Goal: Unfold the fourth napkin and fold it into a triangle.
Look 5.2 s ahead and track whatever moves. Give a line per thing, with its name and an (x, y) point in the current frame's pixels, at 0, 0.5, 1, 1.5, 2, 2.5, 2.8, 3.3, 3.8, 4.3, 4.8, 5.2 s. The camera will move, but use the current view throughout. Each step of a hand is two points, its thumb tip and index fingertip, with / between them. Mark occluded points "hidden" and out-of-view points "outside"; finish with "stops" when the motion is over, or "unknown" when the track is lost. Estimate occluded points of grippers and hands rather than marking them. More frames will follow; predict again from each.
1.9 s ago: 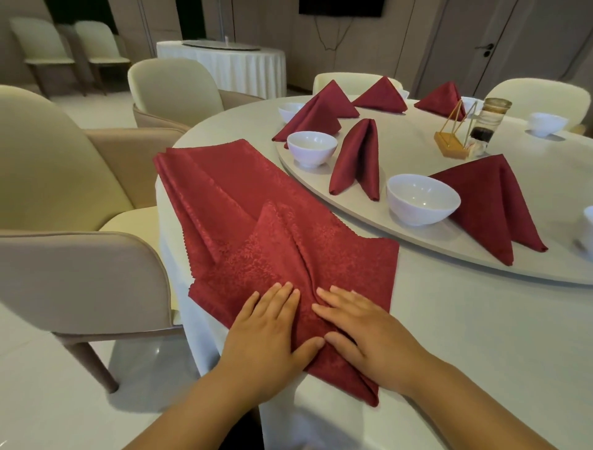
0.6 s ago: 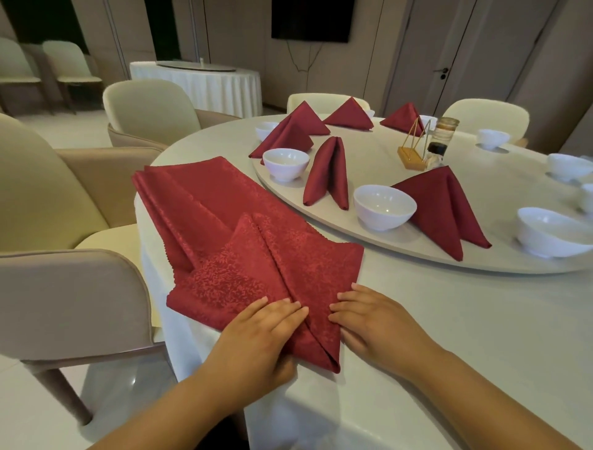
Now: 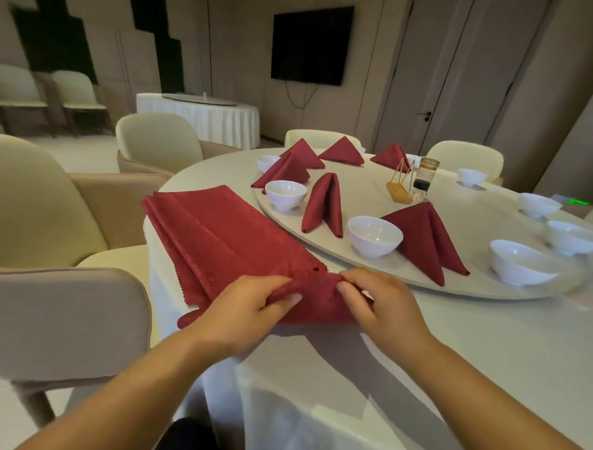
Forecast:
red cloth napkin: (306, 297) (348, 316) (332, 351) (327, 338) (327, 343) (330, 340) (329, 336) (331, 365) (328, 374) (333, 372) (330, 372) (330, 375)
left hand: (308, 290)/(305, 315) (337, 222)/(340, 208) (330, 285)/(330, 287) (307, 271)/(307, 267) (246, 314)/(250, 302) (252, 315)/(251, 306) (248, 309)/(241, 302) (233, 320)/(250, 322) (312, 315)/(312, 297) (357, 376)/(352, 314) (337, 336)/(314, 334) (331, 357)/(306, 344)
right hand: (335, 279)/(329, 284) (366, 158)/(370, 186) (351, 287)/(349, 277) (380, 304)/(374, 285) (417, 338)/(411, 328) (416, 334)/(411, 327) (412, 332)/(411, 328) (421, 341)/(409, 341) (425, 334)/(415, 345) (430, 336)/(426, 333) (345, 314)/(334, 291) (367, 343)/(376, 313)

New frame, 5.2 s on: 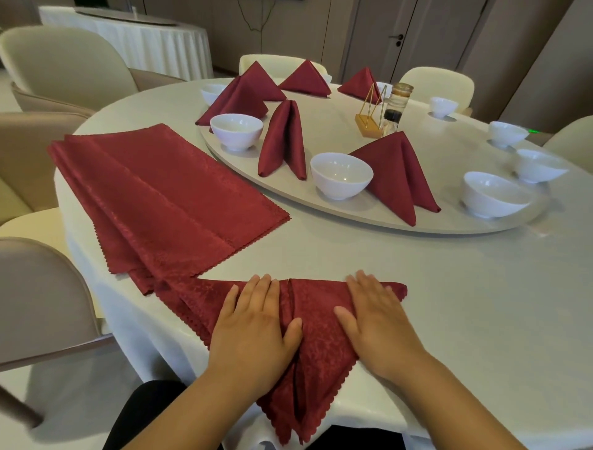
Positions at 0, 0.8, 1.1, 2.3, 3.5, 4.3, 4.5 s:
red cloth napkin: (295, 334) (284, 333) (283, 329) (293, 228) (285, 281) (281, 278) (281, 274)
left hand: (294, 317)/(267, 303) (269, 314)/(262, 303) (199, 309)/(180, 301) (240, 177)/(241, 167) (277, 289)/(284, 290) (210, 289)/(204, 279) (212, 277)/(218, 250)
right hand: (334, 297)/(344, 262) (294, 301)/(276, 254) (285, 298)/(275, 251) (346, 202)/(349, 204) (292, 277)/(287, 266) (292, 257)/(282, 282) (286, 261)/(281, 271)

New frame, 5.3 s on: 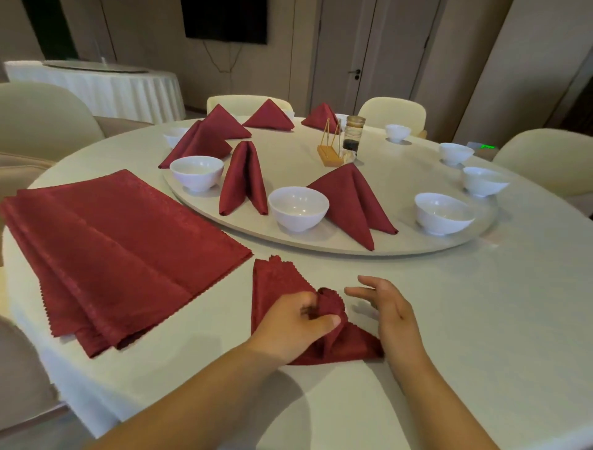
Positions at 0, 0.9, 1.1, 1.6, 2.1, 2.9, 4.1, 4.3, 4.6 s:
red cloth napkin: (298, 320) (291, 313) (291, 309) (298, 326) (301, 327) (301, 325) (350, 261) (356, 263) (356, 261)
left hand: (340, 317)/(339, 317) (337, 324)/(344, 284) (347, 348)/(349, 296) (280, 275)/(292, 255) (274, 274)/(289, 252) (280, 279)/(288, 256) (324, 247)/(317, 245) (337, 258)/(332, 249) (333, 249)/(331, 233)
right hand: (373, 280)/(352, 280) (368, 329)/(350, 290) (364, 328)/(349, 292) (351, 324)/(357, 295) (267, 296)/(278, 271) (309, 356)/(334, 312) (352, 248)/(351, 236) (356, 260)/(361, 229) (365, 252)/(377, 233)

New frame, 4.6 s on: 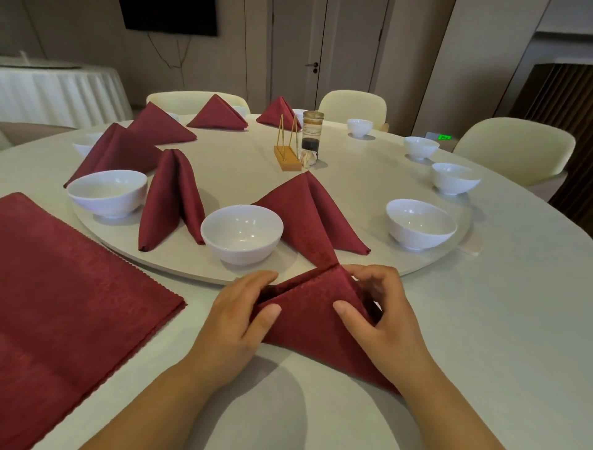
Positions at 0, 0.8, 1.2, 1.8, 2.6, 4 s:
red cloth napkin: (320, 320) (322, 320) (323, 317) (324, 317) (384, 274) (309, 213)
left hand: (285, 308)/(284, 274) (263, 294)/(249, 258) (216, 260)/(202, 265) (267, 294)/(273, 267) (230, 290)/(238, 272) (226, 285)/(231, 271)
right hand: (331, 307)/(345, 277) (351, 302)/(348, 292) (339, 296)/(346, 298) (344, 300)/(340, 289) (410, 248)/(408, 244) (318, 236)/(329, 243)

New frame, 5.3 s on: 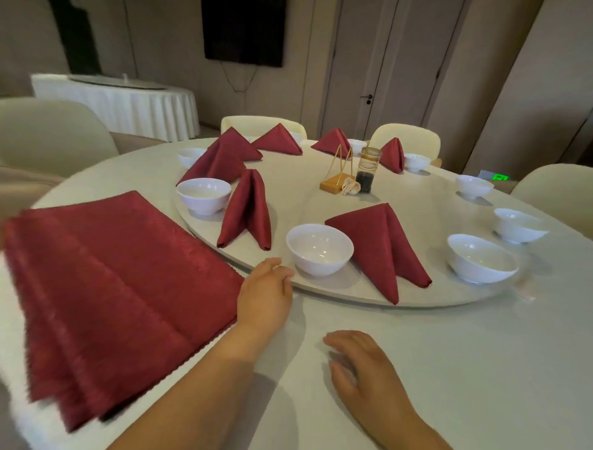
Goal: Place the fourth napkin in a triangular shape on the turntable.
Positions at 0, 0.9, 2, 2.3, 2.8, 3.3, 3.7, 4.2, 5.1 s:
red cloth napkin: (130, 283) (130, 283) (146, 280) (144, 279) (202, 318) (217, 317) (261, 306) (170, 278) (266, 322)
left hand: (282, 273)/(290, 265) (153, 341)/(155, 333) (141, 319)/(145, 309) (141, 317)/(147, 306) (196, 310)/(209, 277) (264, 315)/(258, 305) (221, 254)/(180, 258) unknown
right hand: (327, 365)/(312, 349) (322, 354)/(311, 333) (219, 296)/(229, 274) (228, 279)/(228, 267) (262, 299)/(242, 282) (316, 312)/(300, 309) (416, 240)/(411, 247) unknown

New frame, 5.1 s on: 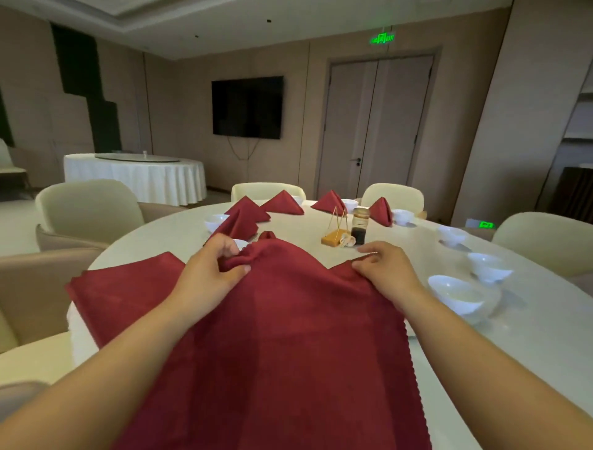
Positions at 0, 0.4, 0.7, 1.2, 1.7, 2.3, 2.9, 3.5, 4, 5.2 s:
red cloth napkin: (287, 353) (270, 366) (253, 368) (248, 386) (255, 410) (272, 426) (268, 437) (265, 431) (268, 419) (281, 377)
left hand: (246, 265)/(237, 258) (220, 298)/(214, 293) (232, 312)/(227, 290) (255, 351)/(261, 319) (266, 346)/(259, 322) outside/(255, 400) (236, 441)/(249, 432) (259, 375)/(257, 379) (262, 397)/(262, 393) (221, 328)/(212, 331)
right hand: (351, 262)/(354, 251) (311, 272)/(303, 266) (286, 290)/(278, 284) (305, 335)/(305, 312) (356, 441)/(354, 388) (372, 352)/(372, 351) outside (315, 393)/(311, 372) outside (298, 308)/(292, 320)

